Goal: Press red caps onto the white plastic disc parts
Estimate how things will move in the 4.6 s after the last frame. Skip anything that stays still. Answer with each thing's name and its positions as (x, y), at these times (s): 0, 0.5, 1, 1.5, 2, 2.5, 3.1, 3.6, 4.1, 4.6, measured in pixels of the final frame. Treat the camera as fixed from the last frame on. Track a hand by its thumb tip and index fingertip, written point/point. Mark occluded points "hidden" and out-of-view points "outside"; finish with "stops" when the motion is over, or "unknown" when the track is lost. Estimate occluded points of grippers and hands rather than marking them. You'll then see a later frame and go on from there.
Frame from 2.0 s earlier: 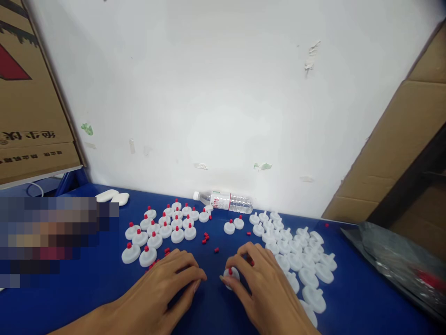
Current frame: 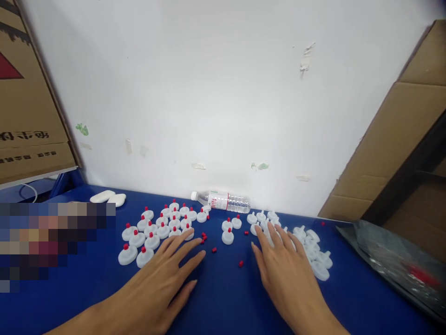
white plastic disc with spout: (255, 246) (243, 255) (231, 266) (224, 274) (225, 281) (223, 290) (219, 279) (216, 274) (213, 270) (210, 233)
small red cap: (214, 249) (214, 249) hidden hidden hidden hidden (205, 275) (210, 269) (214, 264) (212, 225)
left hand: (189, 277)/(209, 255) (202, 293)/(223, 258) (200, 287)/(222, 268) (198, 279)/(216, 282) (206, 287)/(219, 289) (202, 281)/(207, 287) (199, 273)/(205, 287) (195, 285)/(204, 300) (191, 266)/(207, 262) (189, 267)/(205, 260)
right hand: (259, 246)/(256, 227) (260, 244)/(255, 236) (234, 271)/(226, 269) (230, 283)/(215, 269) (231, 291)/(218, 272) (229, 297)/(217, 286) (228, 284)/(217, 285) (212, 297)/(208, 311) (221, 287)/(209, 275) (217, 289)/(217, 265)

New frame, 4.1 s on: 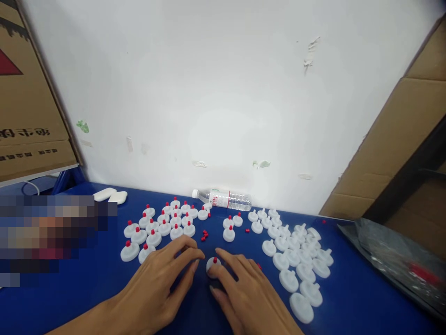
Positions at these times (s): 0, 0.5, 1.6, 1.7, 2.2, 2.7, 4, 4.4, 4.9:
white plastic disc with spout: (214, 267) (211, 230) stops
white plastic disc with spout: (269, 248) (269, 248) (257, 241) (252, 242) (220, 281) (218, 289) (203, 299) (204, 298) (220, 258)
small red cap: (215, 261) (213, 223) stops
left hand: (193, 263)/(209, 259) (190, 264)/(206, 257) (184, 249)/(196, 238) (182, 247)/(195, 238) (188, 254)/(194, 261) (203, 280)/(217, 283) (198, 291)/(205, 315) (195, 301)/(207, 309) (197, 278)/(210, 250)
right hand: (222, 284)/(211, 272) (218, 286)/(219, 262) (261, 244)/(250, 229) (255, 245)/(244, 229) (223, 294)/(209, 264) (221, 306)/(207, 258) (209, 307)/(199, 255) (213, 308)/(200, 256) (224, 277)/(220, 244)

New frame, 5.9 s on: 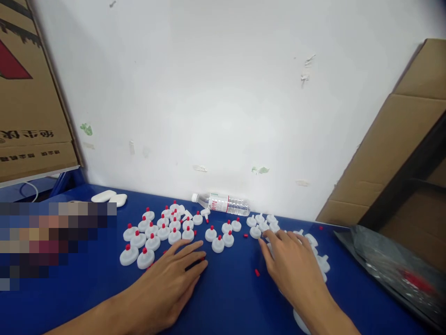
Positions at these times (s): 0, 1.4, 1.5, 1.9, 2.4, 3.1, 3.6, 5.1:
white plastic disc with spout: hidden (217, 283) (217, 284) (217, 285) (250, 241) (248, 246) stops
white plastic disc with spout: (279, 267) (279, 267) (279, 267) (279, 267) (279, 267) (279, 267) (279, 267) (221, 283)
left hand: (197, 275)/(212, 266) (204, 276)/(204, 288) (202, 279)/(201, 295) (196, 282)/(207, 299) (194, 251)/(206, 234) (190, 255)/(205, 258) (184, 252)/(205, 256) (202, 284)/(218, 277)
right hand: (265, 239)/(265, 238) (219, 291)/(207, 274) (220, 290)/(204, 278) (226, 288)/(201, 279) (258, 241)/(251, 242) (280, 237)/(285, 242) (275, 260)/(283, 265) (222, 292)/(210, 264)

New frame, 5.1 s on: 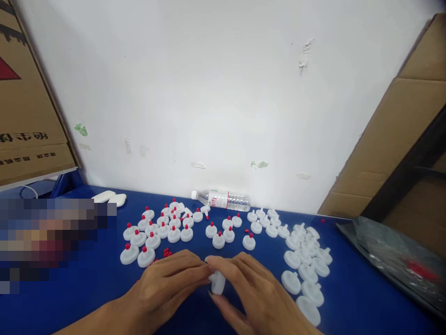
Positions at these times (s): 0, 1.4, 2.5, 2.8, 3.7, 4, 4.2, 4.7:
white plastic disc with spout: (217, 281) (209, 298) (196, 235) stops
white plastic disc with spout: (272, 231) (272, 231) (272, 231) (272, 231) (217, 269) (193, 288) (189, 274) (192, 274)
left hand: (200, 282)/(216, 274) (195, 287)/(191, 313) (185, 277)/(205, 281) (189, 277)/(205, 286) (201, 300)/(209, 267) (199, 295)/(212, 262) (196, 281)/(208, 255) (194, 277)/(209, 255)
right hand: (222, 289)/(208, 262) (221, 296)/(214, 318) (209, 291)/(205, 264) (243, 252)/(236, 252) (226, 273)/(223, 264) (214, 289)/(214, 280) (251, 239)/(257, 255) (261, 264)/(256, 271)

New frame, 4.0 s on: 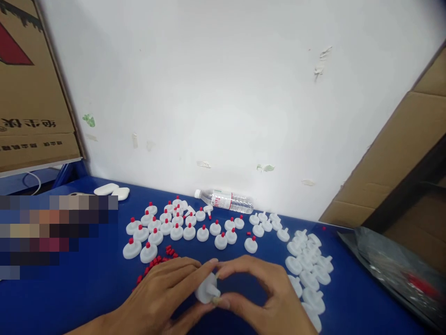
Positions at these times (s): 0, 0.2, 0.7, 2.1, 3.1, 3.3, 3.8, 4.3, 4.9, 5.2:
white plastic disc with spout: (207, 288) (202, 273) (202, 274) (206, 296) (237, 260) (228, 244) stops
white plastic disc with spout: (259, 230) (259, 230) (259, 230) (259, 230) (259, 230) (259, 230) (264, 242) (222, 277) (209, 290) (209, 291)
small red cap: (261, 272) (261, 272) (256, 270) (220, 288) (239, 250) (235, 245) (228, 235) stops
left hand: (206, 295)/(219, 263) (202, 281)/(215, 256) (198, 276)/(214, 255) (210, 308)/(215, 276) (199, 288)/(223, 269) (197, 285)/(220, 269) (195, 285)/(221, 274) (209, 299)/(221, 261) (206, 302)/(220, 272) (205, 304)/(220, 273)
right hand: (219, 290)/(220, 281) (255, 242)/(261, 258) (262, 267)/(258, 274) (213, 285)/(221, 295) (240, 259)/(247, 284) (254, 246)/(250, 252) (268, 240)/(258, 231) (232, 271)/(229, 272) (259, 240)/(249, 224) (258, 249)/(247, 234)

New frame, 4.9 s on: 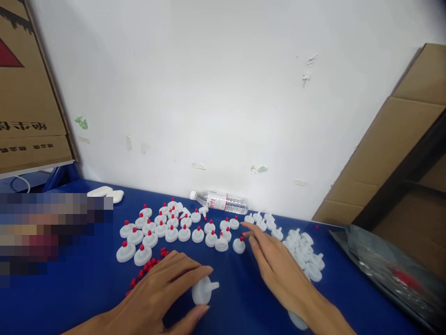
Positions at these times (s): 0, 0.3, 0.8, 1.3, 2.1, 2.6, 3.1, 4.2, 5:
white plastic disc with spout: (203, 290) (202, 291) (201, 287) (198, 279) (193, 292) (256, 238) (246, 236) stops
white plastic disc with spout: (261, 225) (261, 225) (261, 225) (261, 225) (261, 225) (261, 225) (261, 225) (256, 245) (252, 237)
small red cap: (244, 235) (244, 235) (232, 249) (211, 275) (210, 290) (234, 252) (249, 229) stops
left hand: (200, 302)/(214, 271) (198, 304)/(213, 273) (200, 292)/(214, 268) (198, 290)/(209, 259) (191, 308)/(206, 270) (188, 286)/(214, 264) (179, 286)/(209, 290) (173, 257)/(173, 265) (167, 261)/(169, 261)
right hand: (253, 240)/(243, 224) (252, 249)/(242, 234) (259, 242)/(247, 239) (215, 278)/(209, 275) (210, 290)/(212, 296) (262, 232)/(263, 240) (257, 235)/(253, 242) (256, 247)/(257, 244) (250, 240)/(248, 227)

